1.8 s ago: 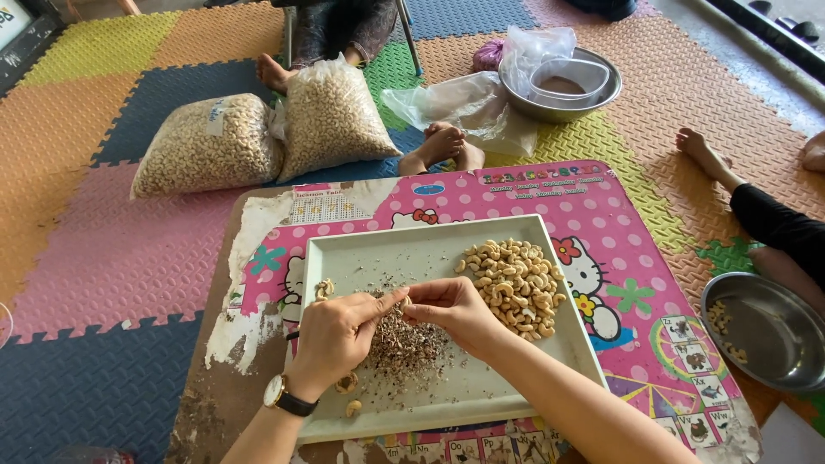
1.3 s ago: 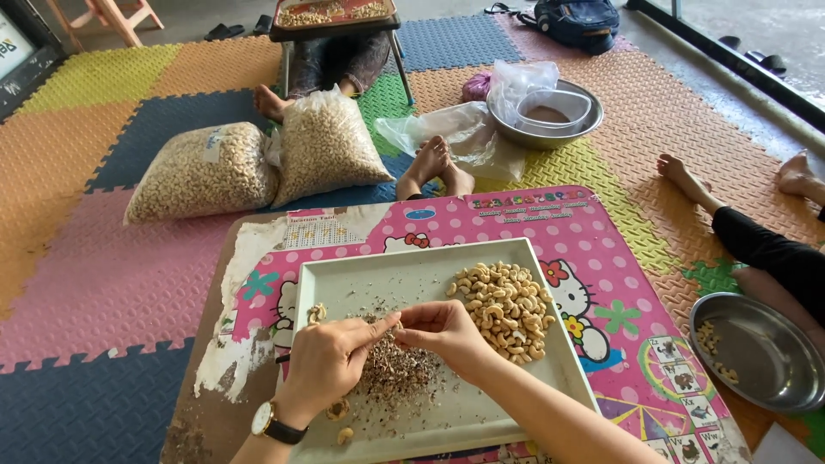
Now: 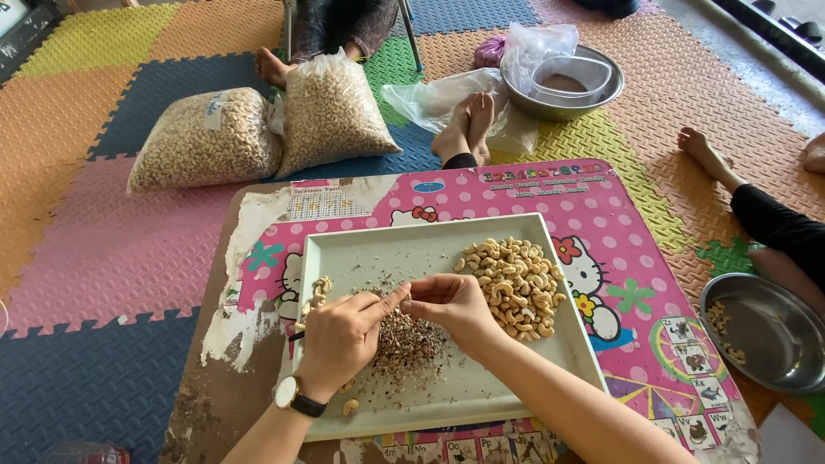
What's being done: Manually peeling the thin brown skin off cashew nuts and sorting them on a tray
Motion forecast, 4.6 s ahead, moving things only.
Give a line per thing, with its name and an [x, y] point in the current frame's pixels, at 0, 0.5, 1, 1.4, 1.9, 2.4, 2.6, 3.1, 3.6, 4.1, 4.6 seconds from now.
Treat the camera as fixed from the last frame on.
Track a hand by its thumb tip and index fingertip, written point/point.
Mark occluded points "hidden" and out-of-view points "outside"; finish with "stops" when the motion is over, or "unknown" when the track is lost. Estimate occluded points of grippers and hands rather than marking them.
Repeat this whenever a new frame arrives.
left hand: [375, 307]/[406, 285] [380, 309]/[405, 280] [383, 308]/[404, 280] [378, 311]/[406, 285] [381, 311]/[408, 287] [377, 310]/[408, 285] [377, 309]/[406, 285] [388, 307]/[394, 265] [385, 305]/[403, 274] [377, 307]/[406, 283] [377, 308]/[407, 284]

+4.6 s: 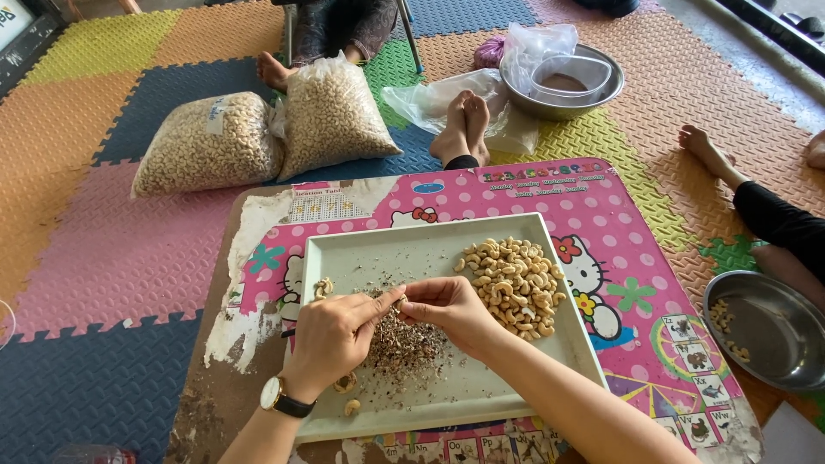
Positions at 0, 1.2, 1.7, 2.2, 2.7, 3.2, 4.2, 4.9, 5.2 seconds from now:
right hand: [408, 310]/[399, 293] [409, 306]/[408, 297] [408, 308]/[417, 303] [408, 310]/[419, 306] [405, 315]/[415, 306] [406, 312]/[416, 307] [405, 311]/[408, 300] [405, 315]/[412, 307] [405, 315]/[414, 307]

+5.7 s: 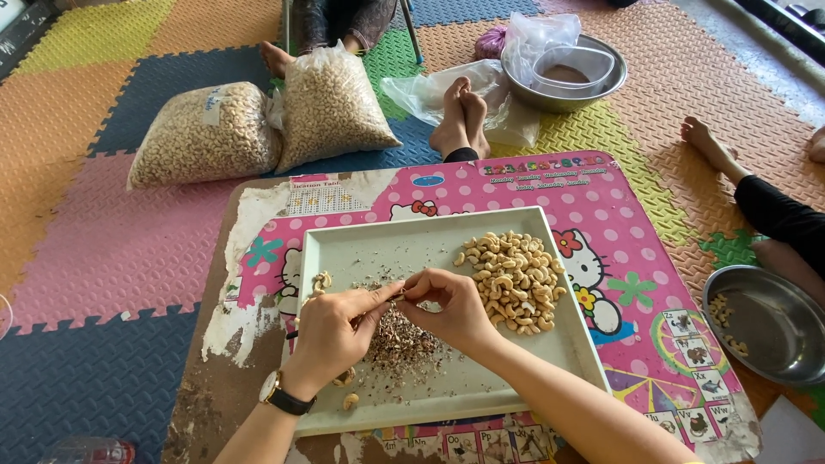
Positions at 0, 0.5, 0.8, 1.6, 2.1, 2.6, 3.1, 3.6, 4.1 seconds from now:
right hand: [405, 311]/[413, 305] [404, 311]/[412, 304] [403, 310]/[404, 295] [414, 292]/[405, 283] stops

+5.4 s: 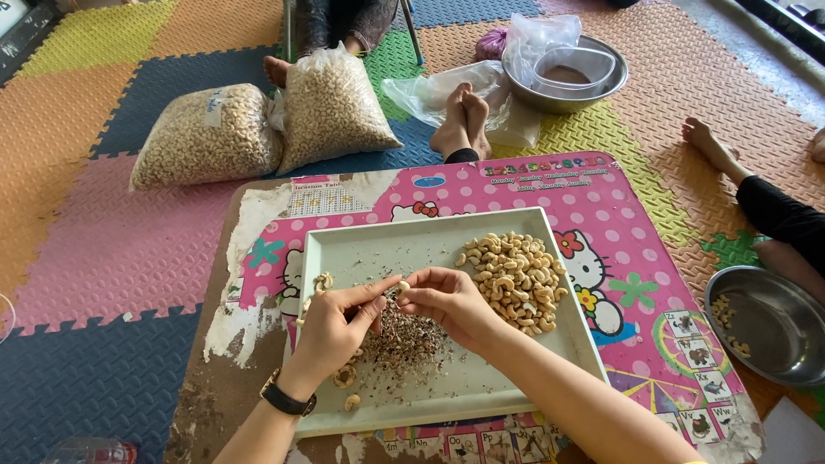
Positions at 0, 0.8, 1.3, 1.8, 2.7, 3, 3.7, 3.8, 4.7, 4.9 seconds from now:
right hand: [412, 294]/[406, 284] [416, 290]/[399, 280] [415, 291]/[403, 282] [417, 289]/[403, 278] [417, 291]/[401, 271] [414, 289]/[402, 265] [415, 290]/[406, 271] stops

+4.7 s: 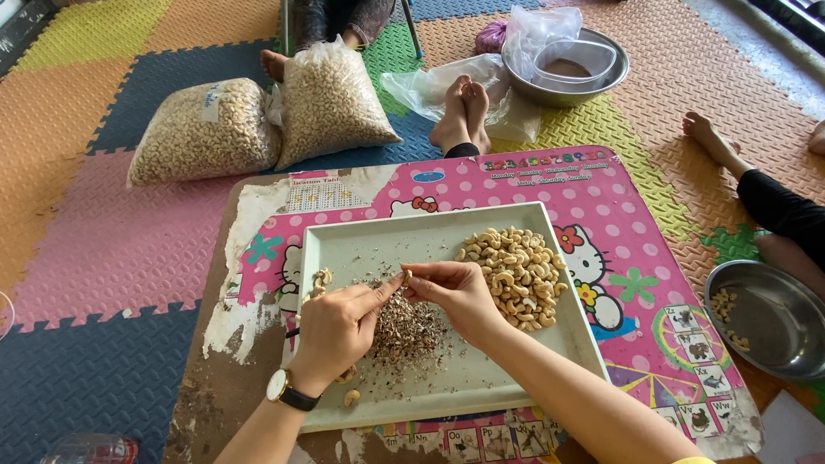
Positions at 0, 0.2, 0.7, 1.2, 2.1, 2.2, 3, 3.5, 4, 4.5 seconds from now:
left hand: [375, 297]/[400, 278] [377, 294]/[400, 281] [381, 290]/[402, 275] [384, 291]/[404, 275] [379, 293]/[405, 276] [379, 292]/[403, 277] [378, 293]/[399, 282] [379, 293]/[398, 278] [386, 292]/[404, 275] [393, 295]/[406, 282]

